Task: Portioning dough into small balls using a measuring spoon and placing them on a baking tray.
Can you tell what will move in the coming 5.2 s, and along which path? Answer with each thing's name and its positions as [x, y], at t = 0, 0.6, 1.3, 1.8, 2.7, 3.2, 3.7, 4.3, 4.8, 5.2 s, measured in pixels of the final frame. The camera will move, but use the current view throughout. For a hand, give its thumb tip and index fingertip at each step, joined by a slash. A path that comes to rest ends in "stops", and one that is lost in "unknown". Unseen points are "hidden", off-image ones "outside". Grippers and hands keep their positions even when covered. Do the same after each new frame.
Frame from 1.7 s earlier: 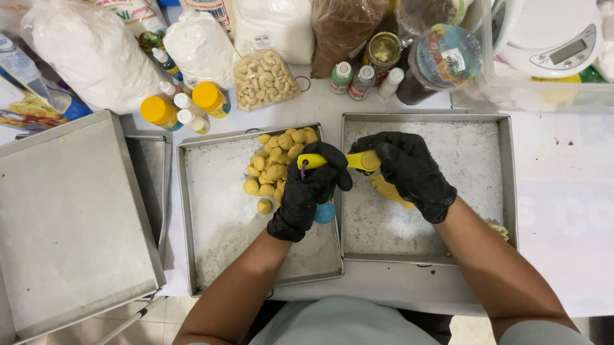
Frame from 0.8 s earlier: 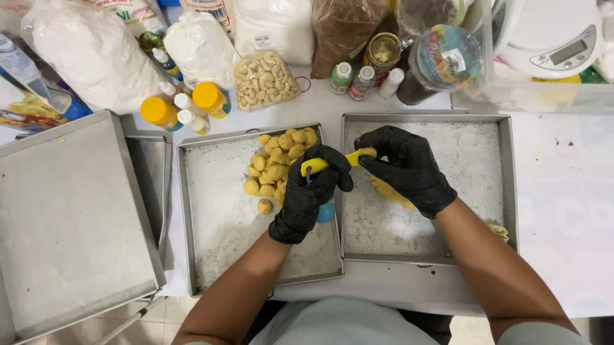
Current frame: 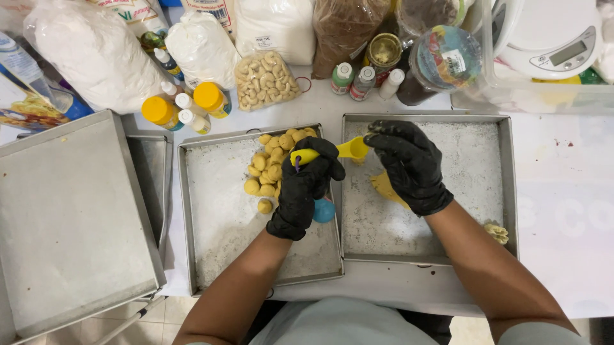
measuring spoon set with yellow and blue spoons: hidden hidden hidden hidden hidden [327, 151] [333, 154] [335, 159] [348, 174] [384, 229]
small round dough ball: [362, 150] [358, 148] [364, 154] [367, 154] [359, 147] [356, 144] [366, 151] [363, 148] [389, 127] [309, 145]
right hand: [374, 142]/[371, 137] [363, 154]/[365, 134] [369, 141]/[360, 135] [360, 156]/[356, 142] [362, 154]/[358, 138] [372, 137]/[371, 134] [353, 164]/[359, 137] [357, 156]/[360, 139] [385, 127]/[393, 113] [310, 156]/[311, 135]

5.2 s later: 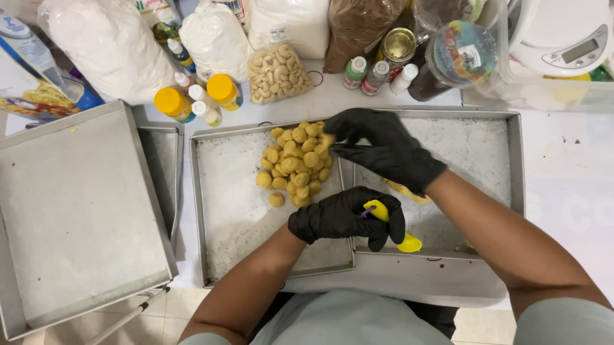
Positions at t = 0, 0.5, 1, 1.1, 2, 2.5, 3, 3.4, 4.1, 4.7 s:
measuring spoon set with yellow and blue spoons: [391, 226] [385, 227] [356, 204] [349, 193] [357, 193] [345, 171] [347, 171] [345, 169] [345, 169] [350, 164]
small dough scrap: [370, 153] [370, 153] [369, 149] [379, 123] [384, 136] hidden hidden hidden hidden hidden
left hand: [286, 178]/[300, 171] [287, 180]/[302, 173] [289, 179]/[303, 172] [290, 179]/[305, 172] [313, 166]/[332, 158] [328, 167]/[332, 160] [337, 164]/[334, 164] [334, 164]/[332, 163] [332, 163]/[332, 161] [337, 164]/[338, 158]
right hand: [328, 151]/[329, 129] [338, 127]/[334, 120] [369, 153]/[367, 139] [382, 139]/[382, 128] [385, 142]/[382, 130] [399, 150]/[394, 142] [387, 165]/[378, 153] [369, 157]/[364, 159] [374, 180]/[367, 172] [406, 175]/[397, 164]

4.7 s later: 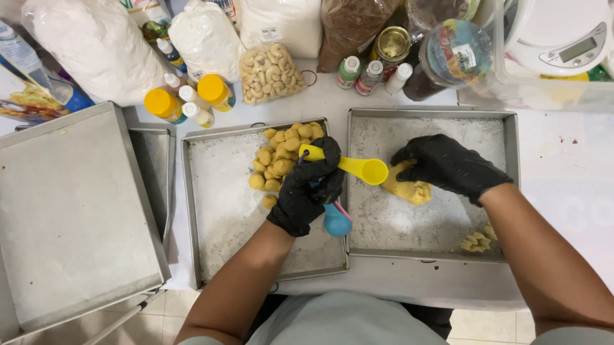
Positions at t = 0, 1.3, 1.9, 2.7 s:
measuring spoon set with yellow and blue spoons: [344, 164] [351, 154] [348, 154] [355, 155]
rough chunk of yellow dough: hidden [400, 128] [381, 148] [385, 153]
left hand: [331, 164]/[333, 158] [344, 160]/[350, 152] [343, 164]/[351, 159] [346, 158]/[357, 158]
right hand: [403, 174]/[394, 162] [410, 141]/[398, 114] [380, 154]/[380, 138] [382, 151]/[375, 137]

